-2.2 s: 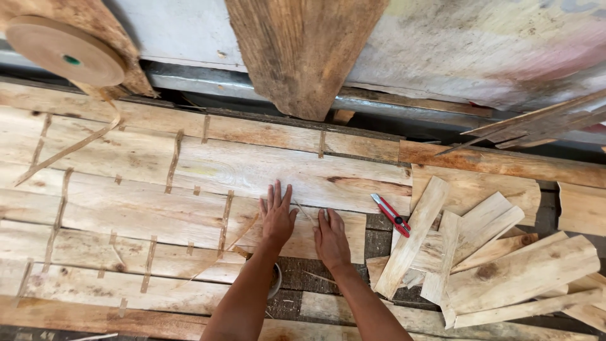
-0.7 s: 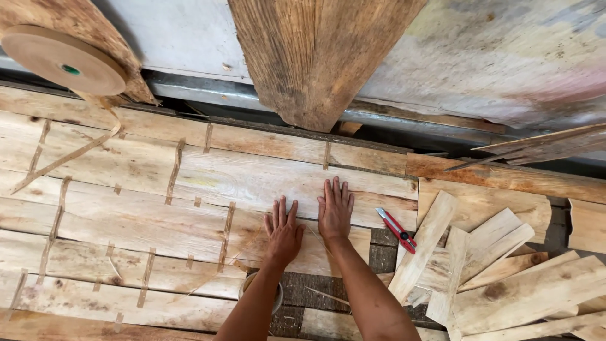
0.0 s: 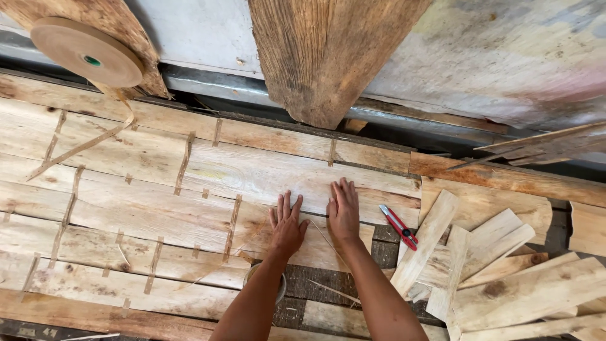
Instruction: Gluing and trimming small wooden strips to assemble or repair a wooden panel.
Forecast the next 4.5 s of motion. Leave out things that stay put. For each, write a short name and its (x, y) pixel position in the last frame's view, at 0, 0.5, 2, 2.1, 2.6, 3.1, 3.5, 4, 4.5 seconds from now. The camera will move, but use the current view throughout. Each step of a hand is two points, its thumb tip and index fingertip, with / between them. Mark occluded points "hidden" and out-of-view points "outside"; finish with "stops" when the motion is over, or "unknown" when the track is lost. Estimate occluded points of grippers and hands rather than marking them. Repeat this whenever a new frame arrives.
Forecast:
long brown paper tape strip: (227, 258) (227, 258) (259, 267) (259, 271) (257, 287) (251, 295) (249, 287) (228, 251) (208, 269)
left hand: (308, 222)/(299, 195) (310, 223)/(301, 196) (248, 276)/(250, 272) (250, 282)/(252, 277) (254, 293)/(259, 297) (249, 302)/(249, 299) (247, 293)/(250, 287) (222, 268)/(227, 246) (257, 299)/(254, 301)
right hand: (332, 198)/(334, 182) (314, 260)/(317, 256) (286, 279)/(288, 273) (282, 279)/(283, 274) (265, 291)/(263, 289) (267, 290)/(275, 279) (251, 299)/(254, 293) (261, 287)/(264, 279) (271, 284)/(274, 281)

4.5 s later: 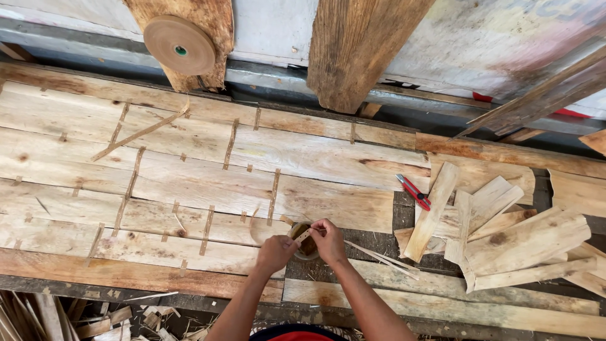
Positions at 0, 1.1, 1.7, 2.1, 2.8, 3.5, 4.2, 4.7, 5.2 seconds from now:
short brown paper tape piece: (303, 237) (315, 237) (312, 238) (304, 249) (312, 204) (320, 197) stops
left hand: (299, 244)/(294, 248) (300, 245)/(299, 250) (307, 249)/(298, 252) (298, 252)/(292, 256) (305, 216)/(304, 221) (308, 197)/(307, 172) (310, 191)/(311, 168) (299, 184)/(296, 156) (303, 181)/(302, 161)
right hand: (310, 229)/(312, 228) (306, 240)/(324, 235) (306, 241)/(325, 233) (307, 239)/(324, 234) (320, 201)/(317, 204) (326, 192)/(323, 195) stops

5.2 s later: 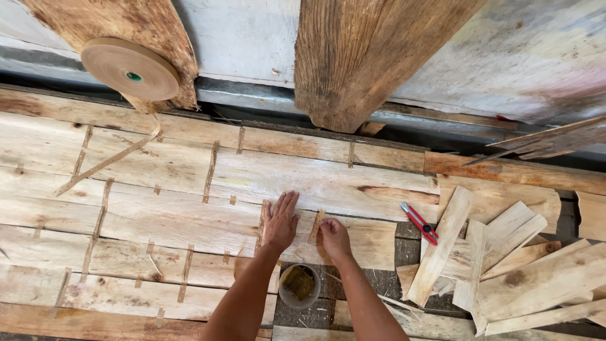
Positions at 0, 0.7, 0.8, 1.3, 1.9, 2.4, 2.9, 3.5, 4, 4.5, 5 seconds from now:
short brown paper tape piece: (316, 225) (301, 222) stops
left hand: (297, 216)/(295, 192) (291, 215)/(296, 197) (289, 216)/(296, 201) (290, 215)/(298, 206) (290, 215)/(300, 205) (290, 215)/(299, 206) (289, 216)/(291, 195) (290, 215)/(290, 192) (292, 213)/(291, 191) (298, 231)/(285, 241) (303, 240)/(292, 247)
right hand: (321, 221)/(318, 224) (305, 215)/(303, 221) (304, 216)/(303, 222) (304, 215)/(303, 222) (302, 214)/(302, 223) (303, 214)/(306, 215) (297, 203)/(309, 212) (296, 209)/(310, 211) stops

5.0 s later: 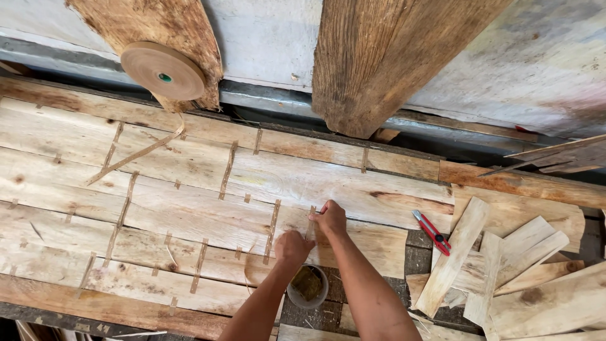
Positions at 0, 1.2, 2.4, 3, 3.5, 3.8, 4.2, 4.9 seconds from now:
short brown paper tape piece: (312, 224) (316, 220) (306, 212) (308, 211) (307, 212) (307, 213) (310, 218) (309, 271)
left hand: (314, 243)/(303, 249) (321, 240)/(316, 240) (299, 217)/(296, 200) (300, 220)/(302, 210) (299, 220)/(298, 204) (299, 219)/(297, 201) (304, 225)/(302, 216) (302, 282)/(299, 282)
right hand: (308, 216)/(323, 215) (310, 219)/(325, 213) (306, 218)/(321, 217) (309, 211)/(322, 215) (309, 207)/(323, 215) (307, 220)/(322, 219) (310, 226)/(322, 217) (330, 254)/(332, 248)

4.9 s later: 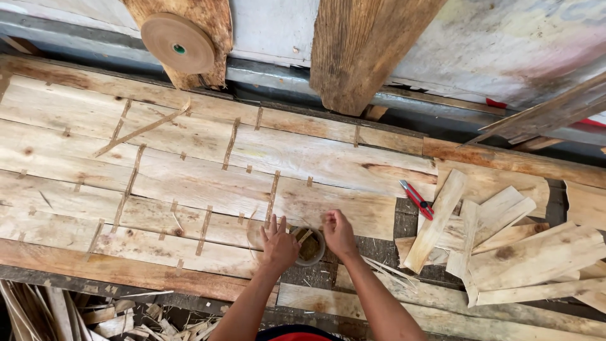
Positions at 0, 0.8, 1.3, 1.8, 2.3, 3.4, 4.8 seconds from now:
short brown paper tape piece: (304, 237) (304, 241) (301, 241) (295, 207) (296, 159) (302, 144) (301, 145)
left hand: (298, 245)/(295, 247) (295, 247)/(287, 243) (294, 250)/(291, 247) (293, 215)/(289, 218) (297, 166)/(297, 172) (300, 145)/(300, 154) (300, 144)/(301, 154)
right hand: (323, 221)/(325, 216) (299, 245)/(312, 231) (301, 241)/(312, 233) (312, 227)/(319, 229) (310, 189)/(315, 186) (305, 136)/(309, 138) (298, 137)/(309, 141)

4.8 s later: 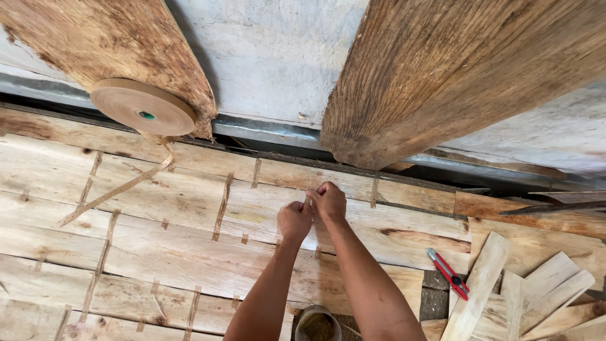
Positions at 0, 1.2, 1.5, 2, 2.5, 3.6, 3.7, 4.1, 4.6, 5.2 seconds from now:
short brown paper tape piece: (309, 201) (309, 202) (309, 202) (308, 203) (307, 209) (301, 205) (300, 206) (308, 230) (340, 287) (347, 310)
left hand: (308, 201)/(308, 212) (314, 206)/(309, 208) (315, 214)/(312, 214) (306, 212)/(304, 217) (308, 214)/(305, 218) (303, 211)/(302, 215) (302, 213)/(302, 216) (309, 238)/(311, 241) (339, 296)/(339, 297) (343, 318)/(339, 314)
right hand: (305, 191)/(318, 196) (303, 193)/(315, 194) (301, 193)/(315, 194) (305, 187)/(316, 194) (305, 186)/(318, 194) (309, 190)/(317, 194) (308, 193)/(315, 194) (322, 233)/(318, 231) (346, 292)/(342, 290) (348, 311)/(344, 313)

